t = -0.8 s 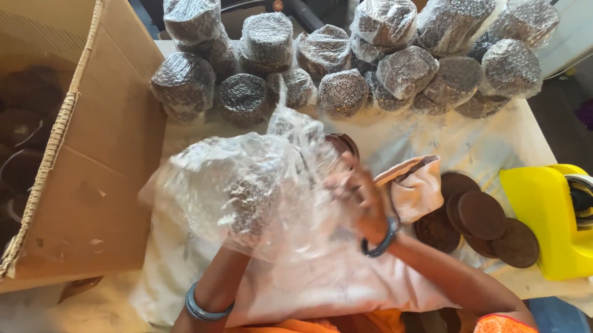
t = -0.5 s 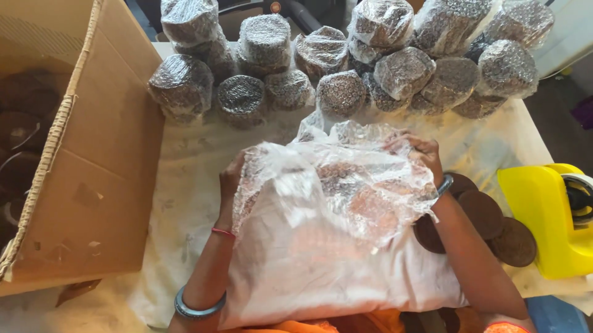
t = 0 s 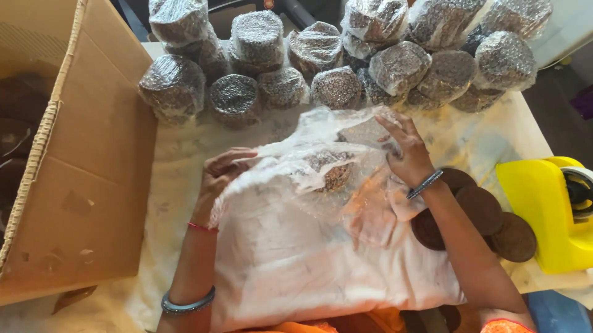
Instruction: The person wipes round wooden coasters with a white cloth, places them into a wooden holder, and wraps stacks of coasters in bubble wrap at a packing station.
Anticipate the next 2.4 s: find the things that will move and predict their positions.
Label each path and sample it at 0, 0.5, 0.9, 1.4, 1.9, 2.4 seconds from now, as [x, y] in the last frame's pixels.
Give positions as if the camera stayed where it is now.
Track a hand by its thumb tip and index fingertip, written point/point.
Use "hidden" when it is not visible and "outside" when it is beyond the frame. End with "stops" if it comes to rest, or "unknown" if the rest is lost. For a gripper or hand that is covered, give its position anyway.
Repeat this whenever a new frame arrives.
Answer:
clear bubble wrap sheet: [315, 162] [317, 160] [312, 155] [299, 171] [298, 156] [305, 159]
left hand: [249, 170]/[251, 152] [221, 145]/[204, 123] [300, 187]/[312, 170] [318, 224]/[297, 210] [358, 174]/[349, 126] [364, 178]/[354, 125]
right hand: [391, 151]/[379, 116] [391, 152]/[368, 121] [390, 152]/[376, 117] [391, 152]/[379, 117] [393, 150]/[383, 114] [390, 198]/[408, 140]

